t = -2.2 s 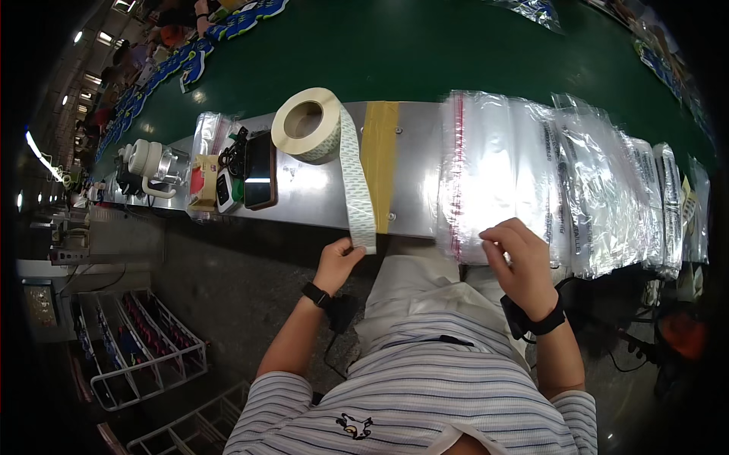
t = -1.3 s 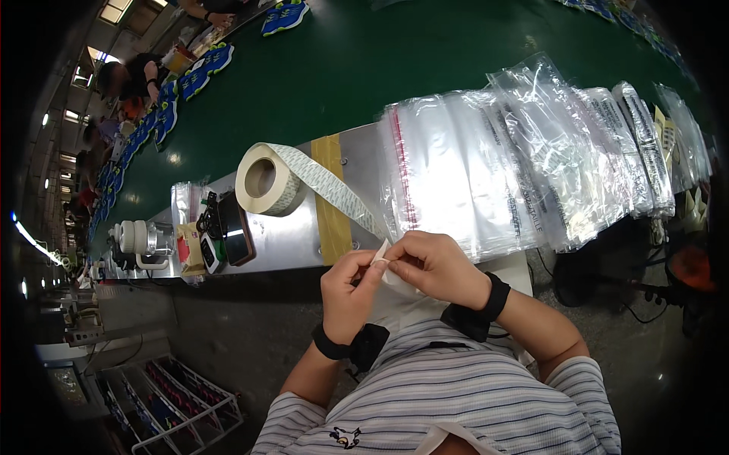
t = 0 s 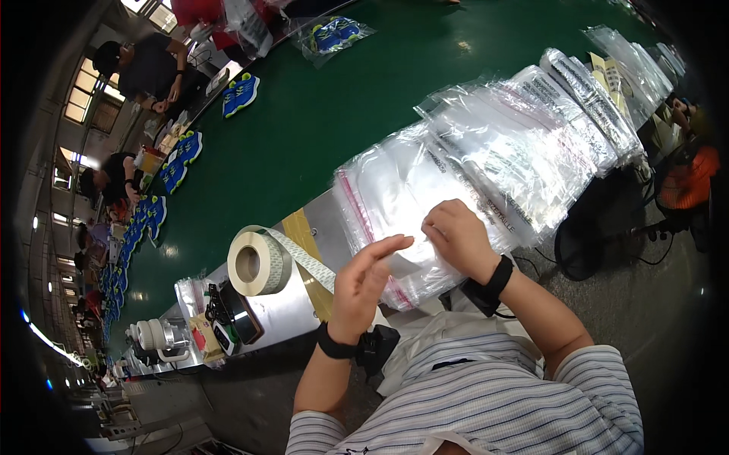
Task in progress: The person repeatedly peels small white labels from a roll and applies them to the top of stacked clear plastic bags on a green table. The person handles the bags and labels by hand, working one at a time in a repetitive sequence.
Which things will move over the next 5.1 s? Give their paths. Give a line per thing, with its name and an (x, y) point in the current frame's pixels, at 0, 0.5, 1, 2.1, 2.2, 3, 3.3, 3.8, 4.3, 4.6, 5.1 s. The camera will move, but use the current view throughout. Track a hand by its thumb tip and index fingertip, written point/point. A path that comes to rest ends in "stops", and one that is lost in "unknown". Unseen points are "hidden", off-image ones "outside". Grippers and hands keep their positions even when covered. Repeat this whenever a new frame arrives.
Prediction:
roll of white labels: (259, 262) (259, 262) (259, 262) (249, 269) (247, 275) (252, 272) (253, 268) stops
clear plastic bag: (416, 216) (422, 207) (495, 152) (499, 157) stops
small white label: (408, 242) (416, 207) hidden hidden hidden hidden hidden hidden hidden hidden hidden
small white label: hidden hidden hidden hidden hidden hidden hidden (374, 318) (362, 301) (376, 277) (398, 240)
left hand: (387, 263)/(401, 236) (411, 190)/(427, 193) (331, 326)/(360, 322) (308, 263)/(321, 258) (296, 263)/(309, 256) (394, 302)/(400, 298) (390, 301)/(394, 306) (384, 317)/(375, 309) (370, 300)/(361, 282) (424, 294)/(397, 266) (419, 298)/(393, 271)
right hand: (429, 228)/(431, 226) (428, 233)/(427, 208) (530, 161)/(528, 159) (396, 285)/(399, 285) (399, 290)/(403, 288) (401, 311)/(410, 313) (405, 309)/(410, 310) (381, 315)/(383, 310) (406, 277)/(413, 266) (416, 236)/(421, 226) (432, 219)/(438, 218)

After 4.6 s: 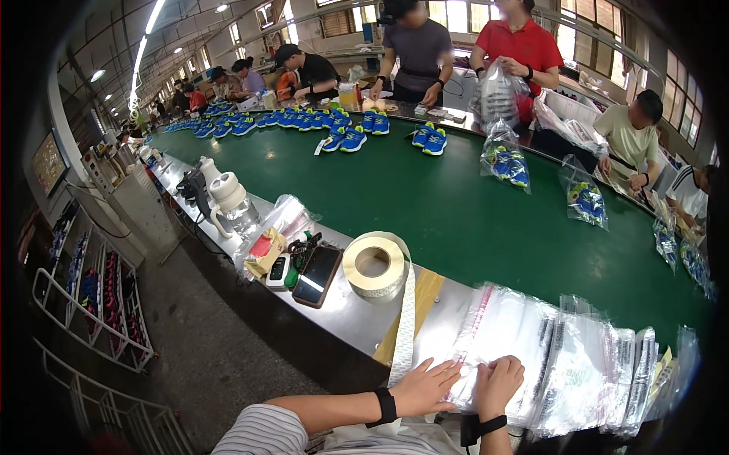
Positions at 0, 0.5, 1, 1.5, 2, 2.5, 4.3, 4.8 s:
clear plastic bag: (505, 350) (502, 352) (510, 354) (516, 356) (522, 355) (590, 368) stops
small white label: (455, 369) (483, 361) (505, 354) (513, 347) (504, 363) (582, 376) hidden hidden
left hand: (452, 405)/(457, 373) (450, 404)/(454, 374) (508, 344)/(518, 352) (508, 356)/(509, 338) (457, 331)/(464, 324) (386, 379)/(392, 381) (423, 372)/(426, 369) (427, 369)/(432, 363)
right hand: (485, 368)/(496, 366) (505, 369)/(509, 371) (533, 370)/(527, 373) (531, 372)/(529, 367) (503, 389)/(509, 380) (568, 404)/(586, 392) (429, 381)/(433, 379) (436, 377)/(438, 371)

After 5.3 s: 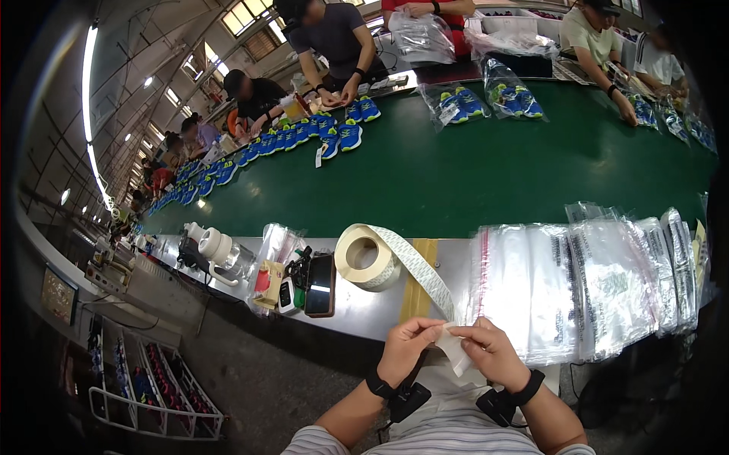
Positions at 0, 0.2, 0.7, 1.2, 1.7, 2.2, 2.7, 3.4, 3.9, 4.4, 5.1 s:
clear plastic bag: (525, 292) (525, 292) (525, 295) (525, 289) (521, 290) (524, 293) (604, 259) (608, 284) stops
small white label: (443, 336) (429, 317) (476, 301) (513, 286) (522, 293) (533, 293) hidden hidden hidden hidden hidden
left hand: (436, 331)/(442, 324) (429, 321)/(430, 304) (488, 371)/(489, 334) (502, 278)/(518, 287) (522, 280)/(533, 278) (520, 266)/(536, 282) (491, 295)/(485, 278) (379, 338)/(378, 328) (423, 338)/(433, 337) (451, 361)/(449, 344) (483, 364)/(482, 328)
right hand: (465, 345)/(454, 333) (480, 360)/(476, 349) (529, 313)/(531, 312) (513, 307)/(518, 303) (546, 303)/(547, 303) (509, 340)/(531, 305) (626, 290)/(620, 292) (611, 295)/(636, 280) (530, 346)/(527, 330) (463, 354)/(466, 352) (495, 314)/(517, 305)

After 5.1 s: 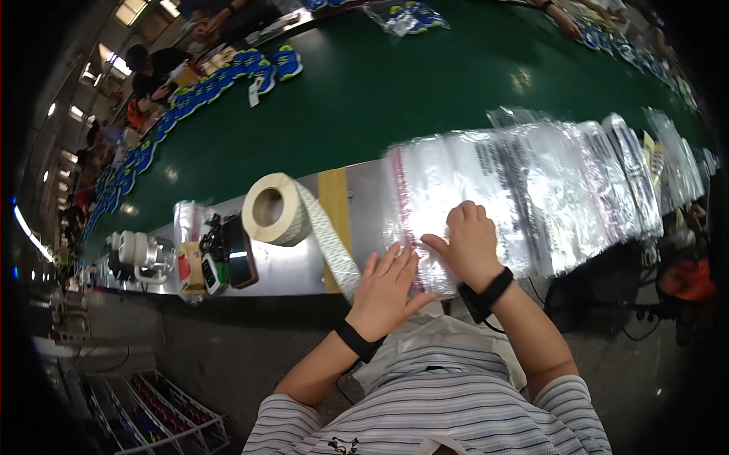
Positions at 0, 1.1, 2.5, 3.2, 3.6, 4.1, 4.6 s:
roll of white labels: (276, 210) (276, 210) (276, 210) (278, 209) (280, 208) (284, 197) (281, 196)
clear plastic bag: (458, 207) (447, 205) (461, 212) (552, 192) stops
left hand: (430, 296)/(418, 256) (444, 206)/(463, 203) (385, 238)/(421, 221) (363, 304)/(370, 300) (379, 286)/(388, 284) (283, 263)/(292, 255) (387, 290)/(389, 286)
right hand: (429, 237)/(453, 224) (487, 214)/(484, 216) (518, 225)/(519, 214) (504, 254)/(508, 233) (398, 280)/(400, 289) (433, 308)/(434, 313) (416, 300)/(422, 297)

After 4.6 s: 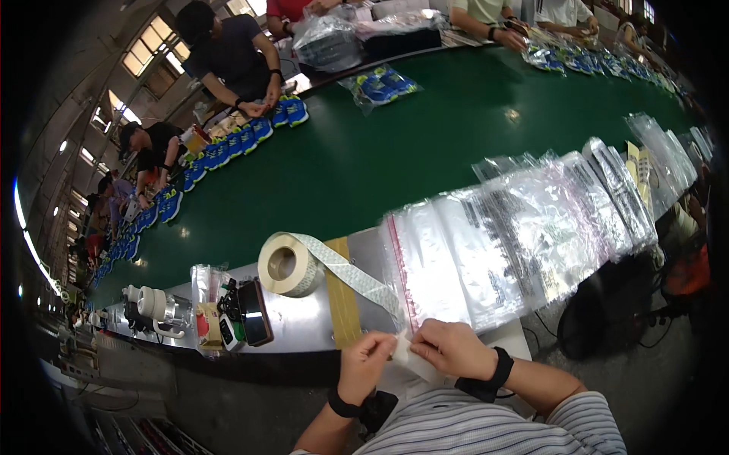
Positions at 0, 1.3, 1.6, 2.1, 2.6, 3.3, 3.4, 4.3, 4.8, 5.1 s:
clear plastic bag: (450, 264) (452, 256) (452, 254) (450, 256) (477, 245) (541, 224) stops
small white label: (400, 345) (411, 277) (437, 265) (453, 269) hidden hidden hidden hidden hidden hidden
small white label: hidden hidden hidden hidden hidden hidden hidden hidden (364, 328) (393, 309)
left hand: (390, 342)/(391, 339) (397, 257)/(432, 262) (433, 254)/(445, 257) (437, 255)/(451, 263) (329, 343)/(348, 349) (394, 343)/(408, 342) (401, 341)/(411, 339) (375, 349)/(361, 343) (359, 327)/(361, 320) (436, 344)/(418, 305)
right hand: (416, 349)/(421, 346) (449, 277)/(451, 278) (481, 256)/(478, 255) (454, 329)/(459, 279) (517, 249)/(510, 250) (470, 290)/(473, 274) (452, 307)/(455, 294) (399, 341)/(399, 337) (417, 340)/(420, 336) (435, 285)/(446, 275)

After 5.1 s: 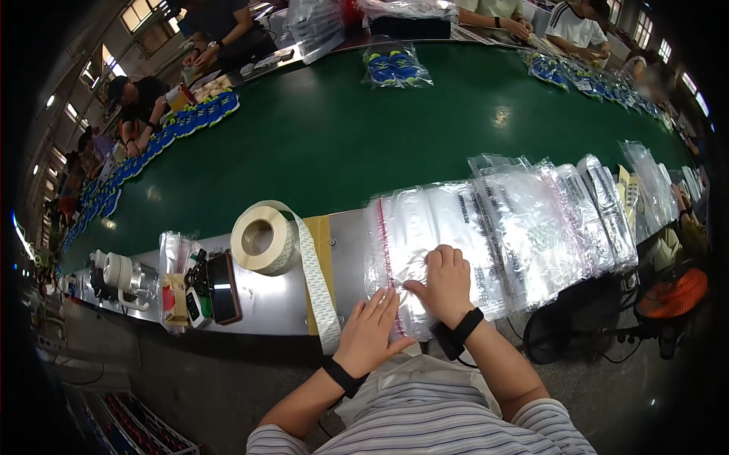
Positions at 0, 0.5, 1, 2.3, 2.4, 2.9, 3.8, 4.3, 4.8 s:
clear plastic bag: (433, 253) (435, 246) (429, 240) (436, 252) (435, 254) (539, 224) (524, 238) stops
small white label: (374, 298) (424, 268) (466, 240) (425, 265) hidden hidden hidden hidden hidden
left hand: (412, 338)/(396, 295) (412, 327)/(398, 297) (454, 237)/(466, 245) (417, 272)/(409, 256) (418, 273)/(405, 254) (319, 342)/(322, 337) (356, 314)/(364, 310) (367, 335)/(360, 320) (348, 314)/(351, 312)
right hand: (415, 276)/(428, 267) (427, 272)/(436, 264) (441, 260)/(439, 254) (445, 274)/(445, 263) (448, 266)/(448, 268) (594, 266)/(598, 260) (383, 329)/(380, 332) (373, 331)/(376, 330) (393, 334)/(398, 330)

